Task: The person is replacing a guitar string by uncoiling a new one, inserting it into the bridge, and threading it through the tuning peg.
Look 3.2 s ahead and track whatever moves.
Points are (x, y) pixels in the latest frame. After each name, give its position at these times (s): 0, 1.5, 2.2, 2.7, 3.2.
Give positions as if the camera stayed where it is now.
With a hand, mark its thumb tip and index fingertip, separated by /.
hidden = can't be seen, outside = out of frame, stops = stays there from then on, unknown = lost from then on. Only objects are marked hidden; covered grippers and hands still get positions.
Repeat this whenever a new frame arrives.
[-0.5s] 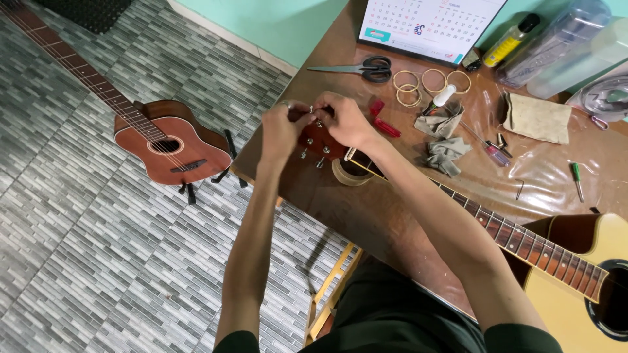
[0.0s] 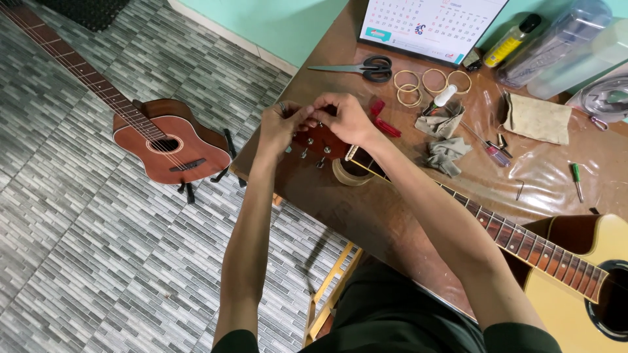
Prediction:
left hand: (312, 108)/(309, 114) (312, 121)/(304, 103) (313, 118)/(301, 103) (308, 116)/(307, 111) (309, 117)/(317, 116)

